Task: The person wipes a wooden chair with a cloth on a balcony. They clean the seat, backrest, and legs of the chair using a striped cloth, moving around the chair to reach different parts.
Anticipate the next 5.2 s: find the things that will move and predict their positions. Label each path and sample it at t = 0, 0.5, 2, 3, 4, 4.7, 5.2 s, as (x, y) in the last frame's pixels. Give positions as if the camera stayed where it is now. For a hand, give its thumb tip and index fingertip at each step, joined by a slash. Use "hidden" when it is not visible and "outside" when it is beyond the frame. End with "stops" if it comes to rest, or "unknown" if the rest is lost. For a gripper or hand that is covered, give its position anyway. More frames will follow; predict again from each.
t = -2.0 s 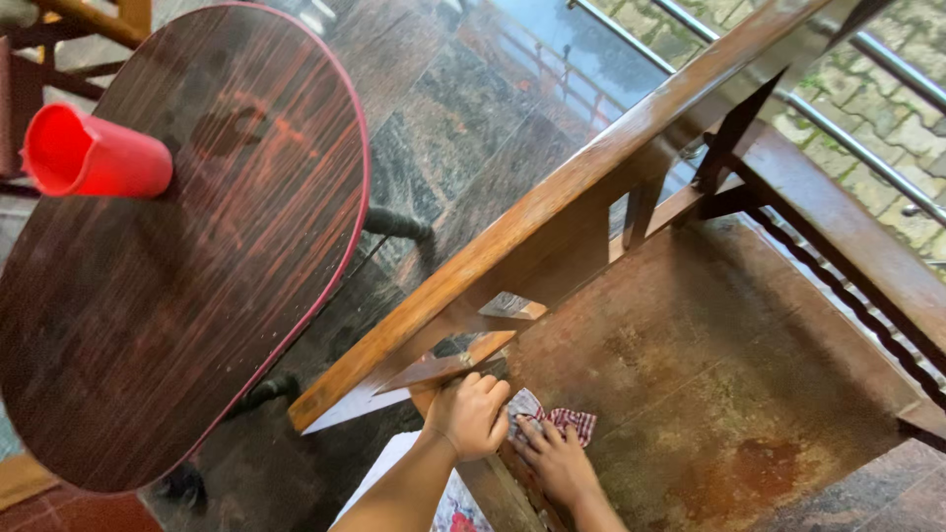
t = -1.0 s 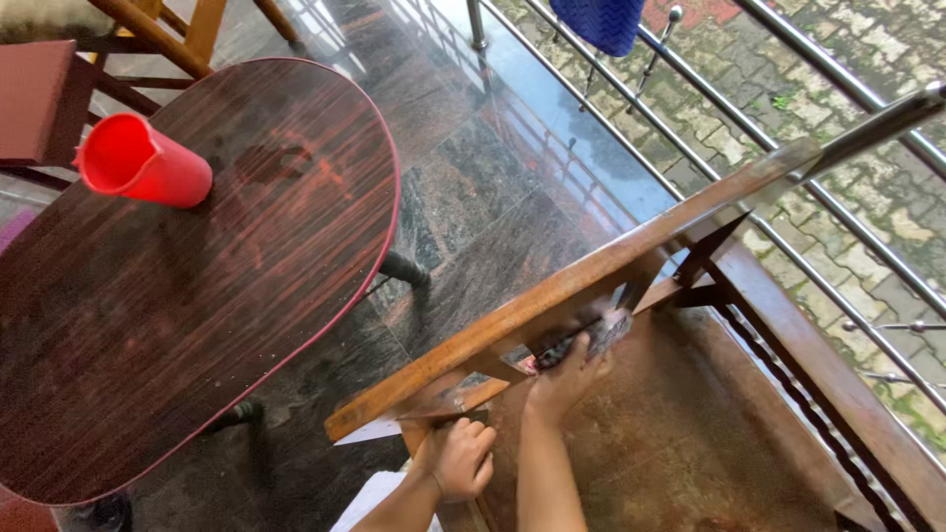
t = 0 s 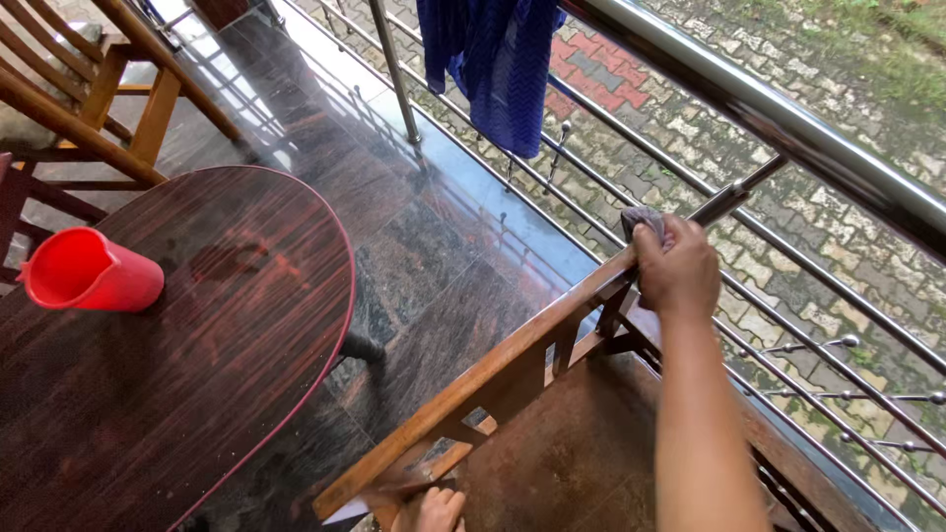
red and white striped cloth: (645, 226) (499, 341) (376, 423) (386, 444) (533, 347) (532, 345) (566, 319)
left hand: (468, 518)/(462, 503) (461, 528)/(461, 520) (229, 493)/(238, 470) (304, 366)/(314, 352) (350, 360)/(375, 341) (359, 341)/(381, 322) (402, 368)/(449, 323)
right hand: (639, 226)/(652, 217) (463, 375)/(485, 348) (353, 450)/(398, 418) (339, 494)/(367, 449) (493, 365)/(529, 349) (489, 354)/(528, 340) (518, 329)/(552, 315)

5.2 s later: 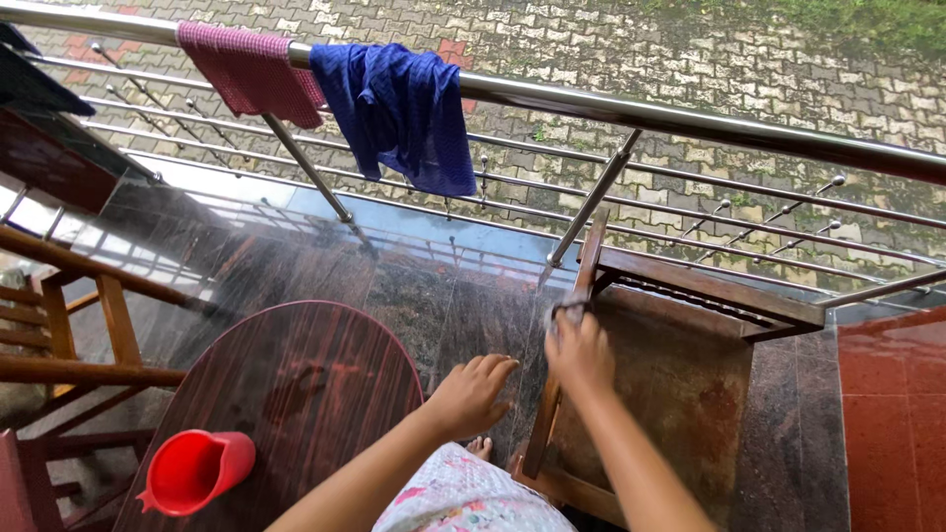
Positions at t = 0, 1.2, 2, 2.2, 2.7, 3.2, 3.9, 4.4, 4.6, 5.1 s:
red and white striped cloth: (569, 310) (569, 259) (572, 277) (587, 225) (591, 250) (589, 277) (549, 367) (558, 388) (554, 405) (578, 347)
left hand: (507, 406)/(513, 361) (551, 398)/(550, 342) (562, 386)/(548, 330) (561, 385)/(546, 331) (569, 381)/(550, 328) (575, 403)/(532, 342) (492, 414)/(478, 372) (496, 426)/(489, 387) (498, 424)/(492, 386) (508, 416)/(503, 379)
right hand: (547, 335)/(559, 313) (546, 278)/(557, 259) (557, 316)/(560, 290) (572, 250)/(581, 238) (571, 280)/(579, 256) (563, 297)/(571, 283) (521, 397)/(535, 371) (528, 423)/(539, 400) (523, 442)/(535, 414) (548, 376)/(562, 355)

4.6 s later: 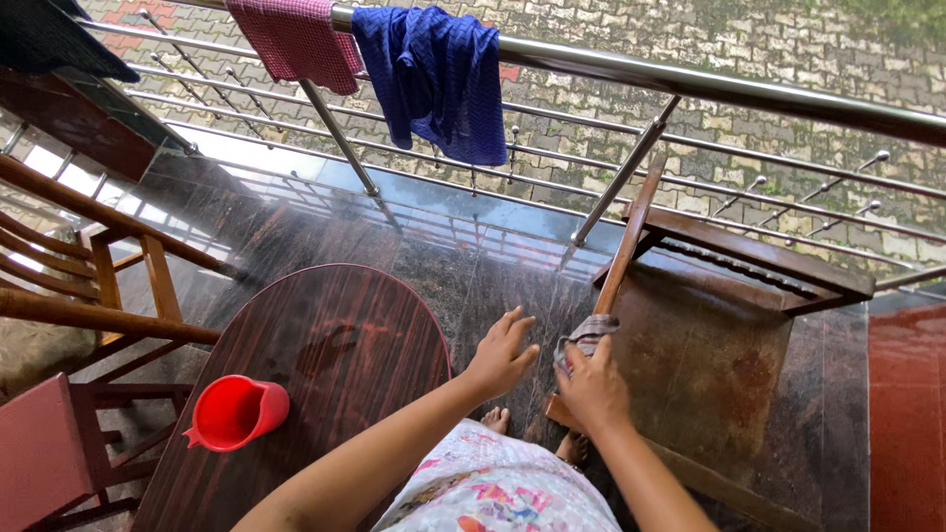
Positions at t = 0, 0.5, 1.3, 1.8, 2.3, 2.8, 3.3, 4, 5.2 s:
red and white striped cloth: (587, 335) (610, 288) (615, 221) (601, 211) (613, 184) (605, 201) (626, 212) (606, 272) (582, 350)
left hand: (535, 350)/(530, 319) (546, 341)/(541, 311) (586, 323)/(563, 275) (581, 328)/(565, 288) (581, 335)/(562, 289) (582, 329)/(553, 278) (584, 322)/(546, 271) (484, 345)/(471, 336) (448, 375)/(445, 366)
right hand: (558, 368)/(569, 345) (581, 314)/(594, 297) (587, 240)/(598, 232) (575, 235)/(584, 223) (589, 207)/(594, 198) (594, 214)/(593, 219) (570, 256)/(585, 248) (565, 326)/(577, 312) (553, 376)/(560, 362)

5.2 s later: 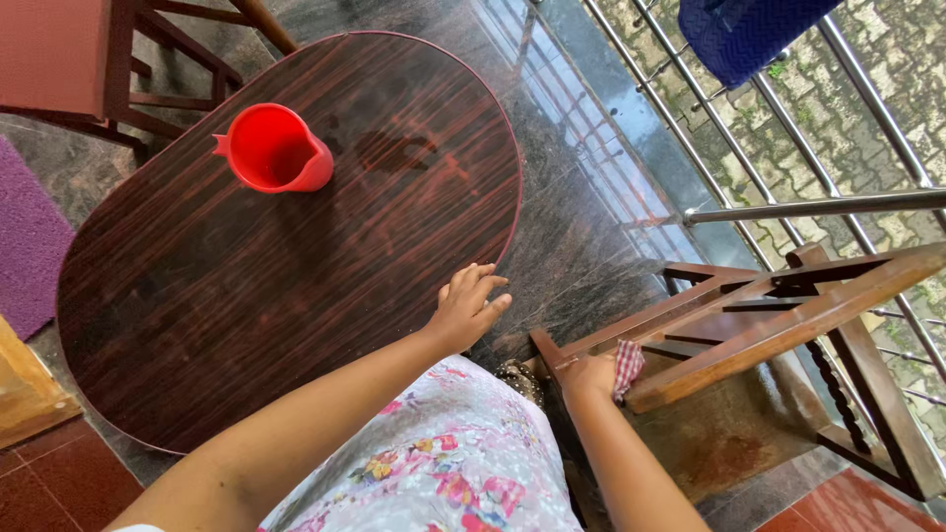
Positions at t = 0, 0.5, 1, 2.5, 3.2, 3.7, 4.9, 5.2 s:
red and white striped cloth: (625, 366) (824, 321) (695, 371) (714, 314) (748, 310) (730, 320) (837, 263) (746, 300)
left hand: (505, 302)/(504, 285) (515, 321)/(513, 303) (571, 346)/(570, 325) (714, 296)/(690, 304) (752, 338)/(757, 328) (770, 348)/(776, 340) (870, 294)/(855, 293) (788, 328)/(786, 335)
right hand: (578, 364)/(593, 356) (702, 332)/(732, 352) (595, 388)/(620, 384) (767, 300)/(776, 283) (837, 281)/(838, 254) (874, 283)/(917, 267) (891, 282)/(920, 278) (895, 278)/(926, 272)

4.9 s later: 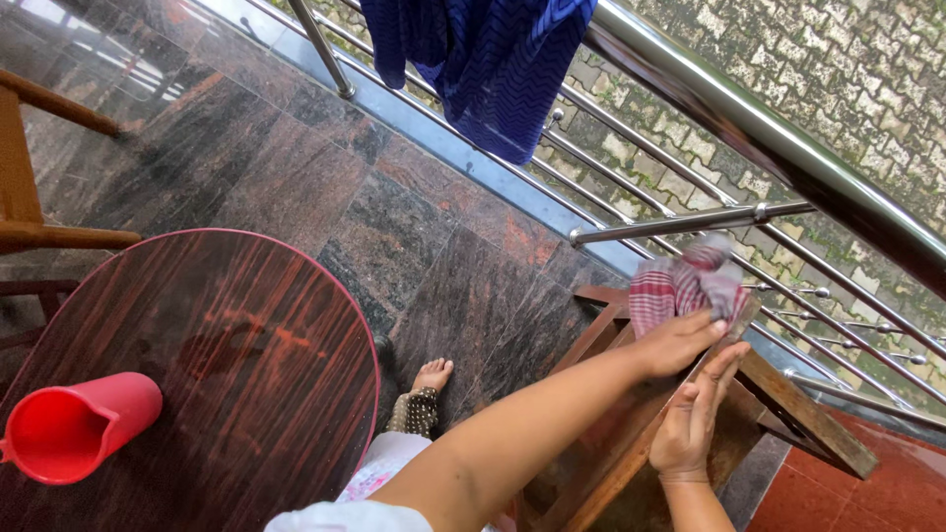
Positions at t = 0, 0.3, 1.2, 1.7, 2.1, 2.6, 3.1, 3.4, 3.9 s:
red and white striped cloth: (687, 290) (597, 388) (600, 380) (687, 279) (605, 388) (691, 280) (638, 352) (617, 348) (593, 385)
left hand: (720, 328)/(717, 310) (637, 421)/(647, 411) (644, 416)/(651, 408) (723, 317)/(728, 308) (635, 413)/(642, 406) (725, 313)/(725, 296) (642, 382)/(648, 366) (645, 373)/(642, 349) (611, 430)/(622, 418)
right hand: (693, 386)/(734, 347) (694, 383)/(736, 341) (692, 388)/(735, 344) (698, 380)/(738, 340) (699, 384)/(741, 342) (701, 382)/(741, 339) (703, 379)/(745, 337) (702, 375)/(744, 330) (735, 440)/(744, 375)

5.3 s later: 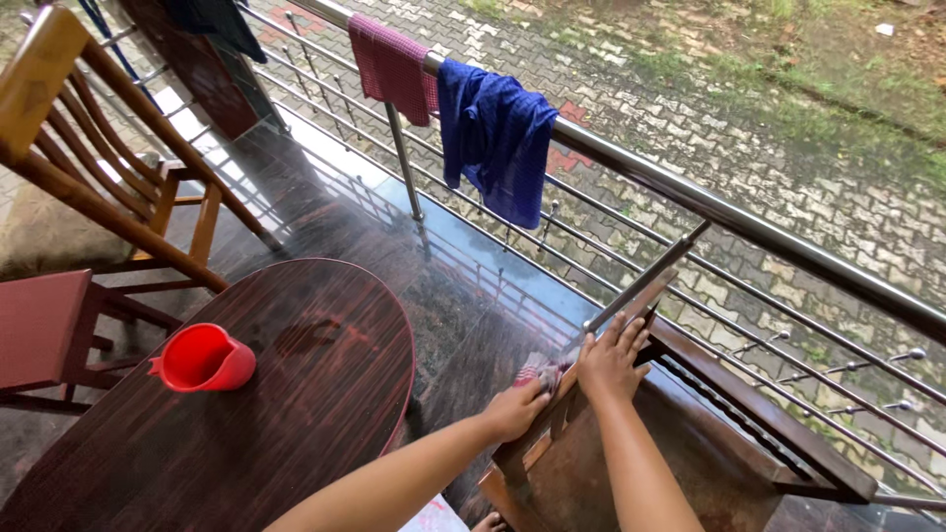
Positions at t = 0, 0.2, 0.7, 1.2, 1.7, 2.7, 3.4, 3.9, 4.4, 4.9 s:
red and white striped cloth: (542, 374) (531, 387) (527, 383) (563, 352) (552, 373) (526, 418) (525, 402) (546, 388) (616, 332) (615, 339)
left hand: (546, 397)/(545, 387) (532, 410)/(533, 391) (527, 416)/(526, 404) (561, 375)/(560, 363) (531, 376)/(529, 379) (526, 440)/(537, 422) (541, 426)/(546, 417) (539, 418)/(539, 418) (614, 352)/(621, 350) (635, 356)/(637, 366)
right hand: (589, 334)/(624, 312) (580, 330)/(623, 307) (573, 327)/(625, 304) (577, 320)/(628, 298) (547, 316)/(584, 305) (612, 526)/(642, 488) (612, 325)/(673, 306) (626, 307)/(667, 288) (666, 301)/(672, 286) (672, 304)/(693, 295)

